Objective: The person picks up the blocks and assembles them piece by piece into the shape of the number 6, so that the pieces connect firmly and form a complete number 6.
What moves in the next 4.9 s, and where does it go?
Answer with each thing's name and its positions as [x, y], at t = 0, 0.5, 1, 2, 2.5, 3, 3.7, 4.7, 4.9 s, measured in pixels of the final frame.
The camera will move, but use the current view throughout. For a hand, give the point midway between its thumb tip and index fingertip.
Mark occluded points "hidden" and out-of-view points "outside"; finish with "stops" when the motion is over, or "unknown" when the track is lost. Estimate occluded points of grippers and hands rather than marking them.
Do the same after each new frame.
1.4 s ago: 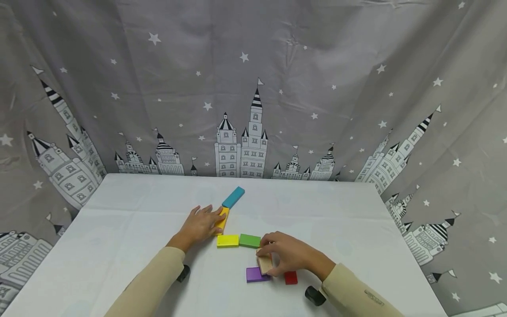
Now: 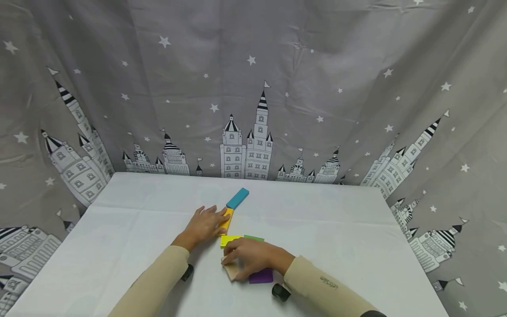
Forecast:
red block: [293, 278] [293, 278] [293, 278] [293, 278] [293, 278] [293, 278] [293, 273] [292, 269] [288, 263]
right hand: [220, 271] [217, 272] [214, 274] [221, 280] [228, 272] [259, 256] [279, 272] [279, 269] [274, 263]

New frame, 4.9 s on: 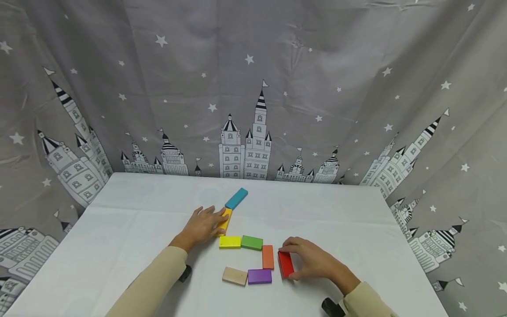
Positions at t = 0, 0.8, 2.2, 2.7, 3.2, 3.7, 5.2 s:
red block: [286, 264] [250, 256] [211, 268] [209, 270] [208, 272] [210, 271] [212, 269]
right hand: [273, 264] [237, 256] [201, 268] [199, 272] [194, 277] [196, 275] [212, 267]

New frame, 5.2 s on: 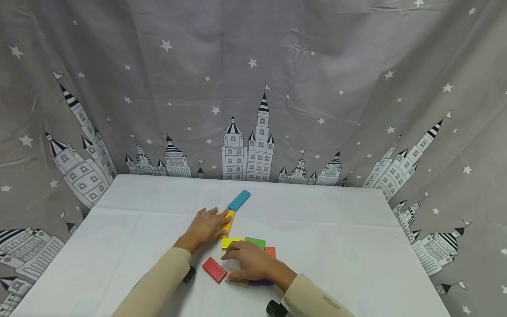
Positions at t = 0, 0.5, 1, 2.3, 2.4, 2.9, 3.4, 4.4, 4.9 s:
left hand: [220, 225] [221, 225] [221, 225] [221, 225] [221, 225] [224, 225] [217, 247] [213, 276] [212, 275]
right hand: [215, 268] [219, 275] stops

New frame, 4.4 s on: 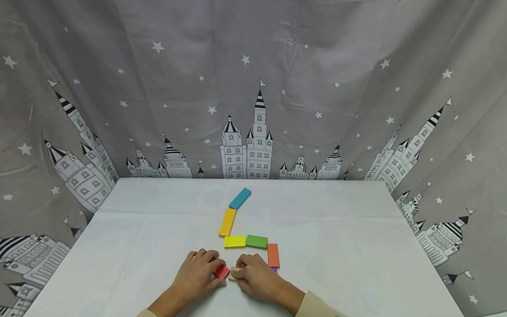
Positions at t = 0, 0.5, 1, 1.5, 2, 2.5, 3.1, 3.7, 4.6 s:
red block: [220, 271] [219, 268] [218, 266] [216, 262] [216, 261] [215, 260] [217, 256] [217, 250] [217, 248]
left hand: [216, 275] [214, 274] [212, 271] [212, 271] [209, 262] [208, 262] [209, 258] [210, 254] [210, 250]

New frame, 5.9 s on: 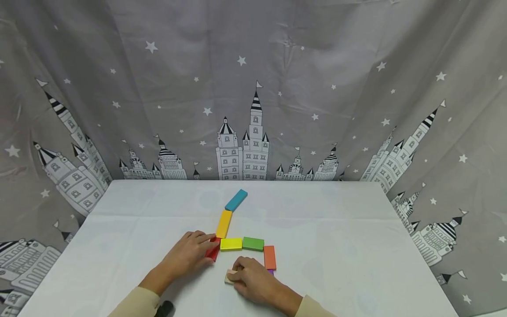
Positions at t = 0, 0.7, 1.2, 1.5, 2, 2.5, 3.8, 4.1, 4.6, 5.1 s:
natural wood block: [231, 277] [231, 277] [231, 277] [236, 280] [235, 280] [232, 283] [214, 277] [213, 277] [212, 277] [210, 274]
left hand: [208, 252] [211, 241] stops
right hand: [220, 279] [220, 279] [222, 280] [228, 281] [224, 285] [217, 286] [199, 278] [198, 280] [197, 279] [212, 275]

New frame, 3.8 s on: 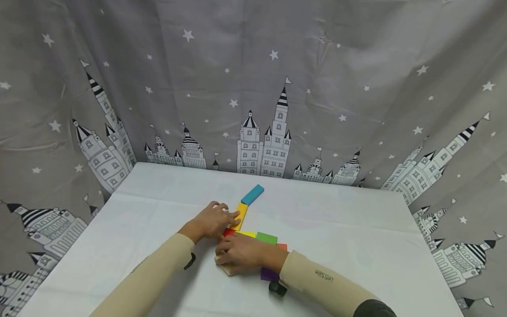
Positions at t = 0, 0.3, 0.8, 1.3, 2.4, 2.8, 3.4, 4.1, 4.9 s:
purple block: [271, 275] [271, 275] [271, 275] [271, 275] [273, 275] [270, 274] [252, 279] [243, 281] [243, 281]
right hand: [213, 266] [212, 267] [211, 267] [225, 265] [263, 280] [259, 279] [241, 283] [233, 287] [233, 286]

